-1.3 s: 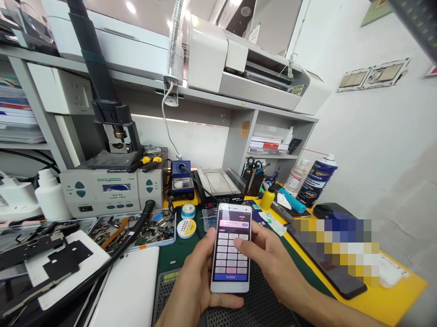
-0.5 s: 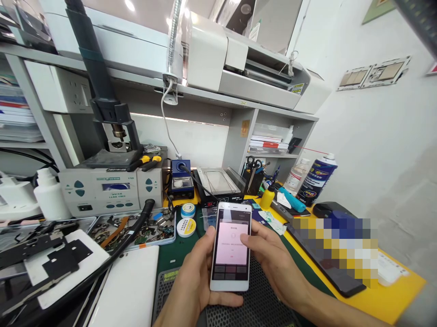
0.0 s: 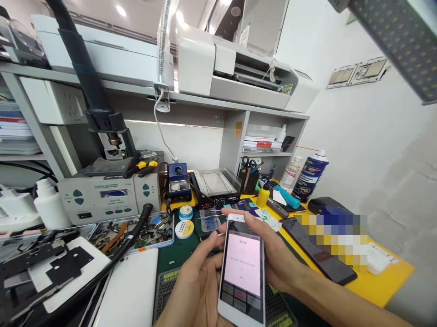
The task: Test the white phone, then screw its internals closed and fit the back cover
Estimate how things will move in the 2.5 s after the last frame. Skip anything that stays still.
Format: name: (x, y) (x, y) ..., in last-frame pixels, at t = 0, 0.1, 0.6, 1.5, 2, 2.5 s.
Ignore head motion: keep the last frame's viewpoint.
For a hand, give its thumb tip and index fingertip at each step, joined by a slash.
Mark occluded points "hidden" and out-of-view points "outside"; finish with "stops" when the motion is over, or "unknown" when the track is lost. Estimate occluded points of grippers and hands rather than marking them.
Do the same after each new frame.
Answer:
white smartphone: (242, 270) (245, 271) (249, 266) (241, 256) (243, 263) (224, 250)
left hand: (223, 233)/(247, 249) (228, 237)/(248, 251) (270, 290)/(252, 263) (256, 282)/(229, 245) (259, 284)/(251, 268) (214, 230)/(249, 255)
right hand: (243, 212)/(225, 209) (243, 211)/(226, 209) (247, 203)/(230, 206) (257, 201)/(230, 205) (260, 200)/(231, 203) (263, 191)/(233, 200)

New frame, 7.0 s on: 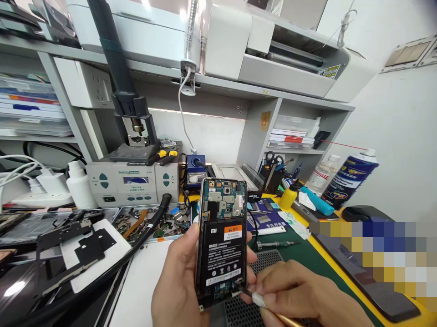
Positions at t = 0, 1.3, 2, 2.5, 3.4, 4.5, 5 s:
left hand: (207, 221)/(247, 234) (211, 226)/(246, 234) (213, 227)/(247, 234) (213, 228)/(245, 234) (215, 227)/(242, 232) (211, 227)/(241, 232) (210, 229)/(239, 232)
right hand: (269, 300)/(254, 308) (266, 296)/(262, 319) (266, 291)/outside (269, 297)/(261, 319) (264, 296)/(260, 306) (260, 295)/(261, 311) (262, 294)/(259, 304)

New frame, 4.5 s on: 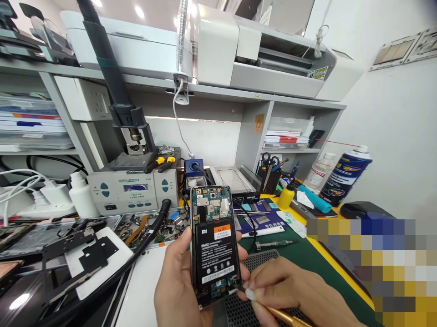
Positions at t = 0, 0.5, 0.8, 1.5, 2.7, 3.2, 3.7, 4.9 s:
white smartphone: (215, 245) (215, 245) (215, 246) (215, 244) (240, 243) (286, 260) (283, 260) (240, 233)
gold-handled craft knife: (275, 312) (276, 311) (278, 311) (282, 311) (276, 237) hidden hidden (308, 238)
left hand: (207, 230)/(236, 233) (206, 232)/(234, 233) (206, 230)/(232, 233) (207, 229)/(235, 230) (245, 232)/(250, 237) (288, 295)/(249, 227) unknown
right hand: (257, 294)/(257, 307) (258, 292)/(254, 301) (258, 290)/(253, 300) (261, 294)/(258, 304) (266, 231)/(246, 217) unknown

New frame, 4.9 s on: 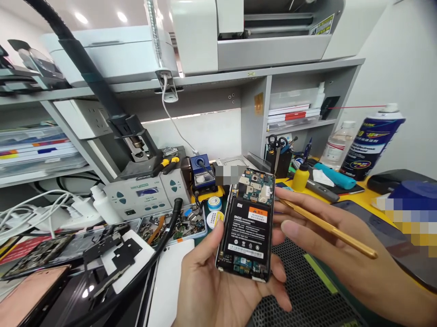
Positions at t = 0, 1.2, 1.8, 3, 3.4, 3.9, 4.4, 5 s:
white smartphone: (247, 224) (247, 225) (245, 227) (293, 250) (284, 246) (275, 243) (269, 245) (256, 238)
gold-handled craft knife: (322, 223) (332, 236) (317, 225) (366, 238) (343, 232) (340, 226) (321, 225) (310, 229)
left hand: (223, 218)/(274, 222) (222, 219)/(275, 227) (224, 220)/(272, 224) (265, 235)/(262, 213) (270, 245)/(252, 216) (263, 232)/(258, 212) (266, 260)/(239, 214) (261, 254)/(237, 215)
right hand: (283, 224)/(272, 193) (284, 232)/(276, 192) (279, 227)/(269, 188) (350, 262)/(272, 198) (328, 251)/(252, 201) (321, 260)/(257, 202) (304, 263)/(257, 210) (293, 261)/(255, 208)

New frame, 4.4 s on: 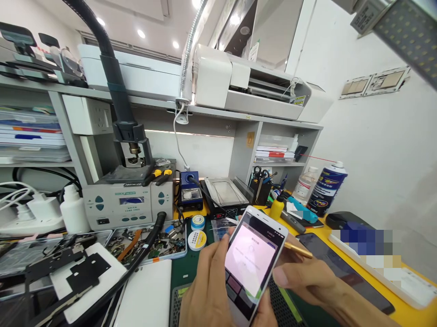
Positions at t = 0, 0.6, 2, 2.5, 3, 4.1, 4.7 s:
white smartphone: (251, 264) (242, 257) (231, 251) (233, 252) (233, 252) (232, 251) (231, 248)
gold-handled craft knife: (292, 247) (285, 249) (279, 246) (280, 246) (280, 244) (280, 248) (273, 242)
left hand: (245, 281)/(227, 234) (242, 275)/(224, 234) (237, 264)/(219, 231) (237, 267)/(217, 231) (237, 267)/(219, 230) (239, 265)/(217, 231) (241, 264)/(219, 233)
right hand: (279, 279)/(244, 230) (272, 275)/(244, 228) (253, 244)/(239, 227) (256, 240)/(240, 225) (257, 234)/(244, 234) (254, 252)/(242, 223) (250, 238)/(237, 224)

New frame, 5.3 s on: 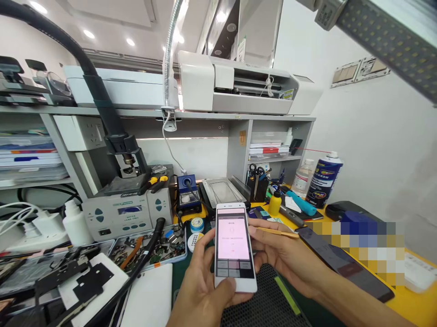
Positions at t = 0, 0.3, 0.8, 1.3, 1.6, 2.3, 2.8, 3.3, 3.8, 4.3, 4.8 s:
white smartphone: (234, 246) (235, 248) (236, 250) (236, 255) (237, 255) (230, 254) (220, 250) (216, 249) stops
gold-handled craft knife: (271, 231) (271, 231) (273, 232) (272, 239) (261, 254) (271, 260) (298, 265) (276, 274) (266, 283) (267, 275) (268, 274)
left hand: (236, 267)/(217, 229) (241, 271)/(217, 229) (219, 235)/(229, 233) (218, 239)/(256, 252) (227, 245)/(251, 247) (216, 244)/(244, 240) (204, 239)/(239, 240) (201, 239)/(233, 238) (200, 239)/(231, 238) (199, 238)/(230, 235) (200, 237)/(231, 234)
right hand: (248, 229)/(235, 219) (247, 229)/(235, 220) (247, 227)/(235, 219) (245, 236)/(234, 223) (232, 262)/(234, 226) (244, 256)/(239, 225) (275, 240)/(263, 220) (252, 312)/(239, 266) (249, 301)/(239, 290) (251, 282)/(235, 260) (251, 284)/(235, 266)

